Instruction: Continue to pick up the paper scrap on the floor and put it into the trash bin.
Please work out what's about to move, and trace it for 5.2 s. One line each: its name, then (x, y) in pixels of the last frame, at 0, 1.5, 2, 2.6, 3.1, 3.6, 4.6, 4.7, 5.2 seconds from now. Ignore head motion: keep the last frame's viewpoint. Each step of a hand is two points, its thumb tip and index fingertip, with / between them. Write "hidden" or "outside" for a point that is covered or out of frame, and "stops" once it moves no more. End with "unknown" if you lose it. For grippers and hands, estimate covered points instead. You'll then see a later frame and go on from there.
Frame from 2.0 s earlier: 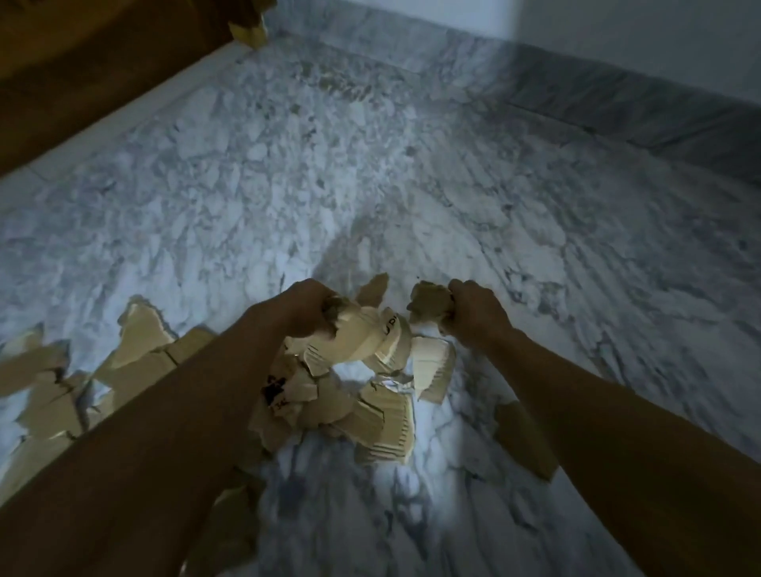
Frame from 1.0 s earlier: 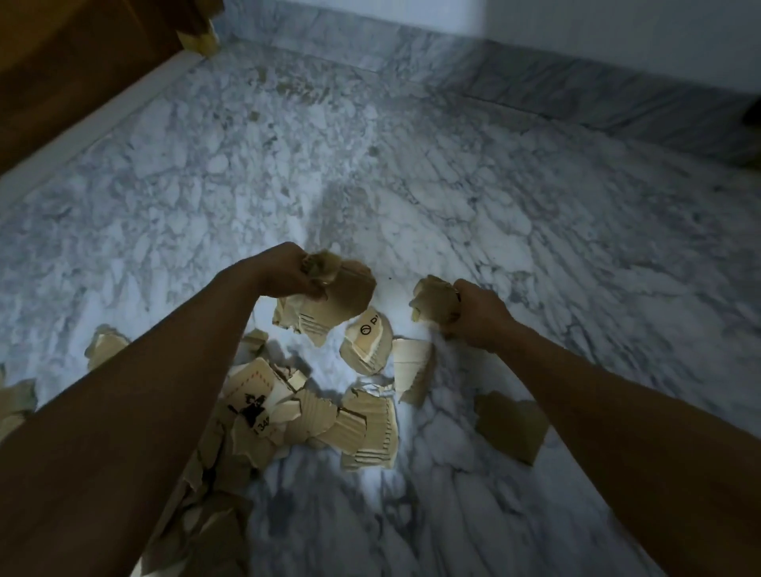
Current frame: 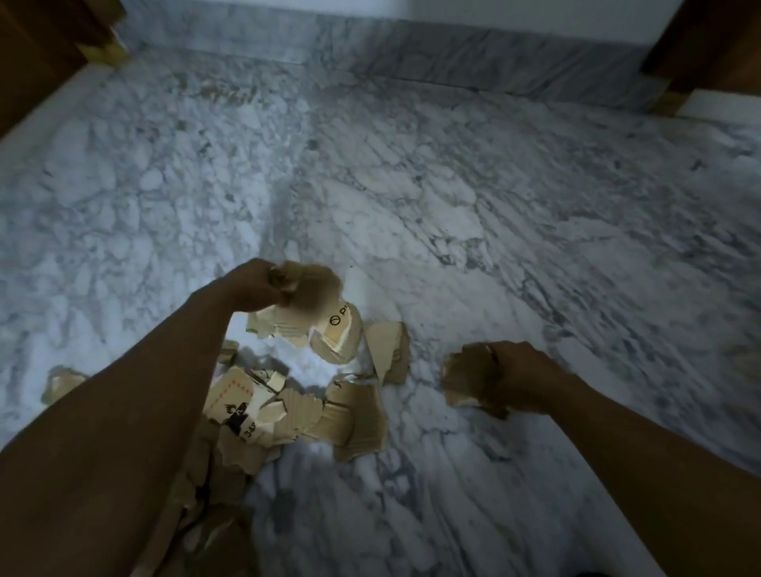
bunch of torn cardboard scraps: (302, 297) (280, 312) (326, 315) (307, 294) (342, 400) (347, 398) (303, 335) (282, 335) (269, 399)
small bunch of cardboard scraps: (470, 376) (402, 302) (409, 311) (372, 355) (384, 321) (390, 338) (414, 312) (402, 324) (339, 397)
left hand: (285, 310)/(283, 295) (263, 320)/(262, 293) (325, 326)/(298, 311) (306, 307)/(283, 286) (337, 410)/(322, 382) (335, 405)/(327, 373) (302, 360)/(287, 340) (274, 353)/(262, 341) (249, 419)/(233, 382)
right hand: (485, 409)/(483, 369) (412, 321)/(418, 298) (401, 329)/(414, 308) (374, 376)/(391, 341) (407, 335)/(403, 297) (419, 348)/(404, 312) (420, 332)/(437, 322) (405, 352)/(418, 337) (345, 415)/(338, 383)

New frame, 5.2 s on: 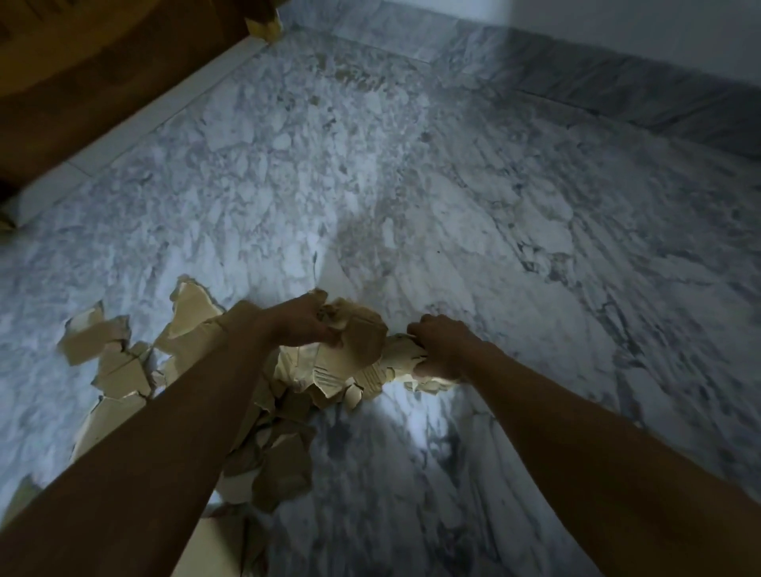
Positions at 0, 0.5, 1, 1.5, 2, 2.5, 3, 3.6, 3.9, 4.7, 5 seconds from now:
bunch of torn cardboard scraps: (350, 343) (397, 292) outside hidden hidden hidden hidden hidden hidden hidden hidden
small bunch of cardboard scraps: (408, 359) (484, 304) outside hidden hidden hidden hidden hidden hidden hidden hidden
left hand: (343, 347)/(327, 318) (401, 286)/(402, 276) outside unknown
right hand: (416, 373)/(414, 344) (477, 319)/(477, 301) outside unknown

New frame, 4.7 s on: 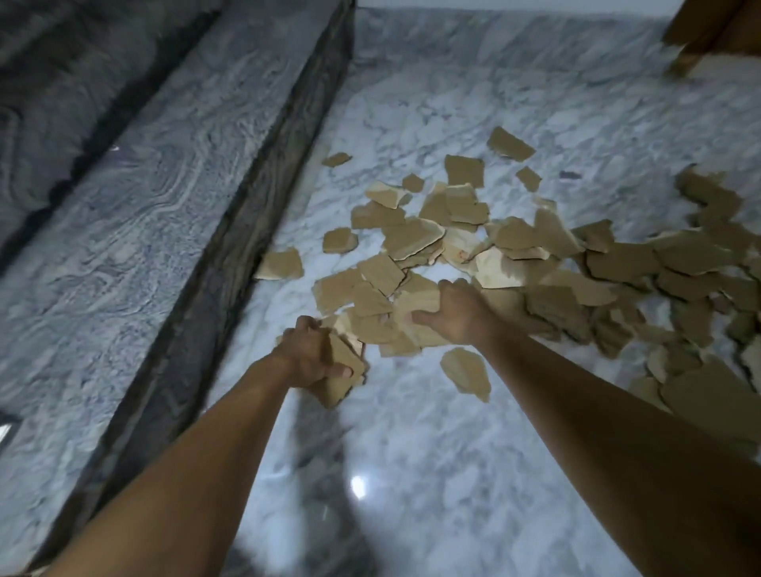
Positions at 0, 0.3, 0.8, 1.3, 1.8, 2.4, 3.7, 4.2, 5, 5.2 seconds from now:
stack of brown cardboard scraps: (335, 366) (335, 362) (331, 357) (376, 326) (399, 327) (310, 359) (315, 349) (343, 343) (299, 348) (302, 365)
bunch of ragged cardboard scraps: (417, 312) (401, 313) (434, 311) (451, 375) (473, 391) (422, 307) (411, 342) (413, 344) (418, 356) (421, 358)
left hand: (349, 377)/(330, 345) (344, 376)/(329, 331) (340, 374)/(334, 354) (393, 329)/(383, 318) (405, 329)/(393, 289) (320, 367)/(308, 341) (329, 352)/(319, 332) (354, 350)/(341, 333) (309, 357)/(291, 337) (309, 377)/(290, 349)
right hand: (406, 317)/(437, 295) (392, 314)/(422, 291) (427, 311)/(441, 287) (447, 383)/(461, 347) (462, 389)/(469, 372) (417, 305)/(433, 287) (394, 343)/(416, 323) (404, 358)/(411, 316) (422, 355)/(416, 341) (428, 361)/(421, 335)

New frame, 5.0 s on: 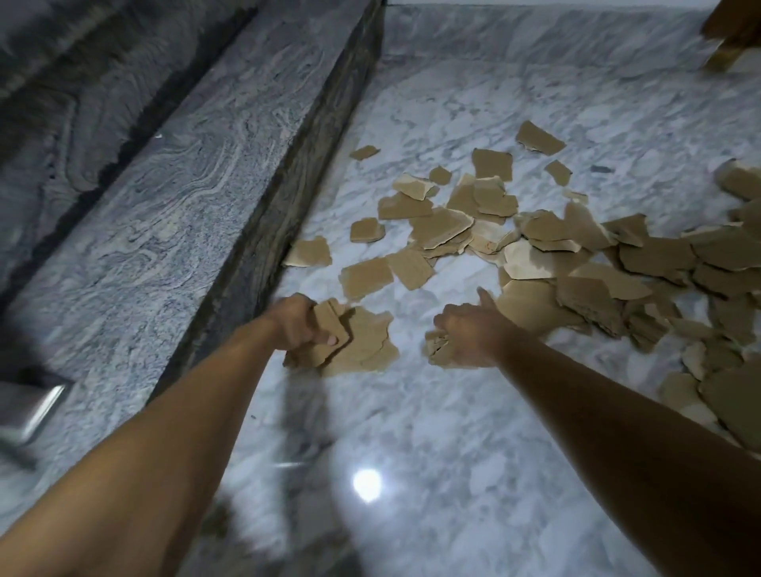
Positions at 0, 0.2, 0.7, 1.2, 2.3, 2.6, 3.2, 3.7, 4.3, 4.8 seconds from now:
stack of brown cardboard scraps: (327, 334) (329, 352) (332, 351) (327, 362) (613, 320) (626, 316) (630, 341) (570, 332) (638, 357) (683, 317)
bunch of ragged cardboard scraps: (446, 347) (449, 350) (408, 330) (358, 349) (734, 395) (736, 390) (746, 376) (759, 394) (757, 449) (726, 436)
left hand: (336, 344)/(319, 324) (335, 364)/(316, 337) (331, 366)/(312, 327) (330, 375)/(317, 337) (594, 334)/(586, 278) (594, 335)/(591, 292) (617, 363)/(605, 335) (559, 360)/(539, 333) (642, 383)/(608, 355) (678, 339)/(633, 310)
right hand: (450, 347)/(443, 332) (456, 352)/(448, 327) (403, 338)/(406, 323) (378, 361)/(370, 329) (746, 409)/(758, 384) (749, 410)/(753, 384) (749, 398)/(757, 349) outside/(756, 363) (740, 455)/outside (728, 438)/(721, 385)

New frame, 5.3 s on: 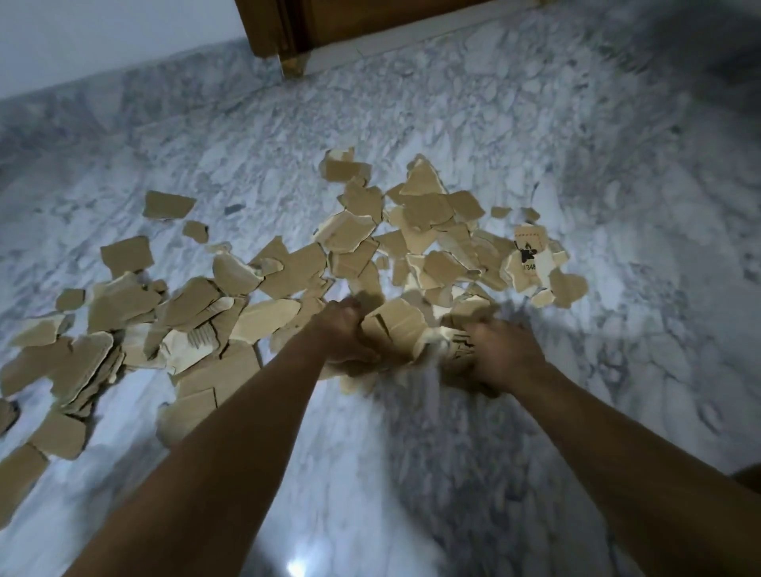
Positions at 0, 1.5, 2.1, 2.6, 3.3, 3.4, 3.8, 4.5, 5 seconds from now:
stack of brown cardboard scraps: (390, 334) (270, 337) (239, 350) (245, 436) (323, 340) (330, 337) (331, 347) (521, 268) hidden
bunch of ragged cardboard scraps: (461, 355) (373, 359) (361, 408) (361, 371) (391, 337) (396, 335) (392, 332) (532, 308) hidden
left hand: (382, 362)/(371, 327) (267, 373)/(253, 355) (220, 382)/(211, 367) (201, 481)/(206, 448) (295, 368)/(297, 326) (306, 366)/(303, 323) (307, 370)/(308, 323) (519, 240)/(506, 264) unknown
right hand: (460, 367)/(461, 336) (342, 359)/(406, 338) (319, 431)/(341, 346) (339, 397)/(353, 346) (379, 354)/(390, 313) (383, 354)/(396, 309) (387, 352)/(399, 306) (538, 278)/(548, 281) unknown

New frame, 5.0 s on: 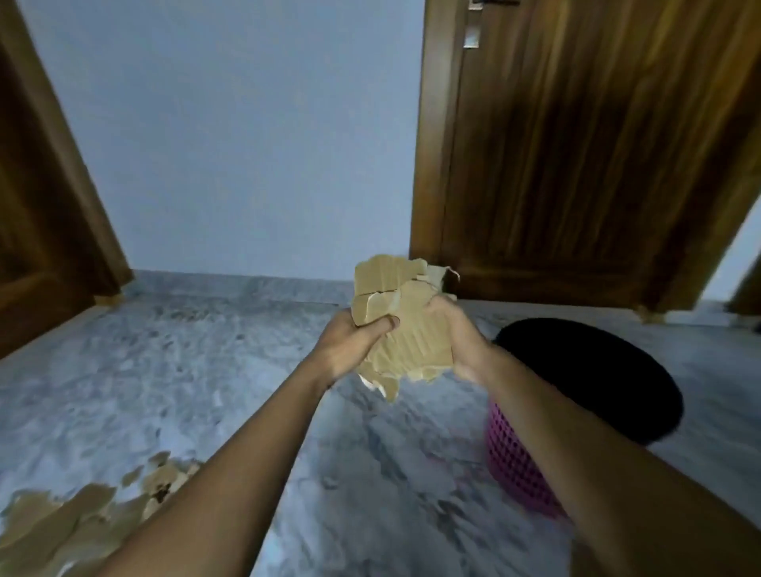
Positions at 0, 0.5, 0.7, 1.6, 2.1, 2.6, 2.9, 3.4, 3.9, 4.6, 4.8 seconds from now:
stack of brown cardboard scraps: (400, 324) (608, 360) (633, 411) hidden hidden hidden hidden hidden hidden hidden hidden
bunch of ragged cardboard scraps: (415, 333) (620, 366) (650, 419) hidden hidden hidden hidden hidden hidden hidden hidden
cardboard scrap with black print: (162, 487) (162, 487) (162, 487) (162, 487) (162, 487) (192, 469) (176, 448) (125, 499) (134, 500) (213, 482) (218, 481)
small brown cardboard scraps: hidden hidden hidden (199, 467) (225, 470) (233, 477) (232, 460) (188, 481) (181, 473) (256, 458) (264, 446)
left hand: (395, 323)/(398, 319) (617, 352)/(583, 321) (614, 352)/(589, 332) (137, 430)/(129, 433) (188, 463)/(172, 452) (206, 473)/(173, 463) (175, 444)/(171, 450) (116, 483)/(120, 488) (126, 489)/(129, 494) (207, 485)/(200, 472) (204, 491)/(203, 467)
right hand: (422, 308)/(405, 311) (642, 355)/(651, 342) (653, 367)/(677, 351) (191, 457)/(202, 444) (223, 467)/(233, 452) (234, 478)/(238, 470) (228, 460)/(234, 456) (185, 475)/(204, 477) (191, 479)/(193, 462) (266, 462)/(267, 451) (268, 457)/(276, 448)

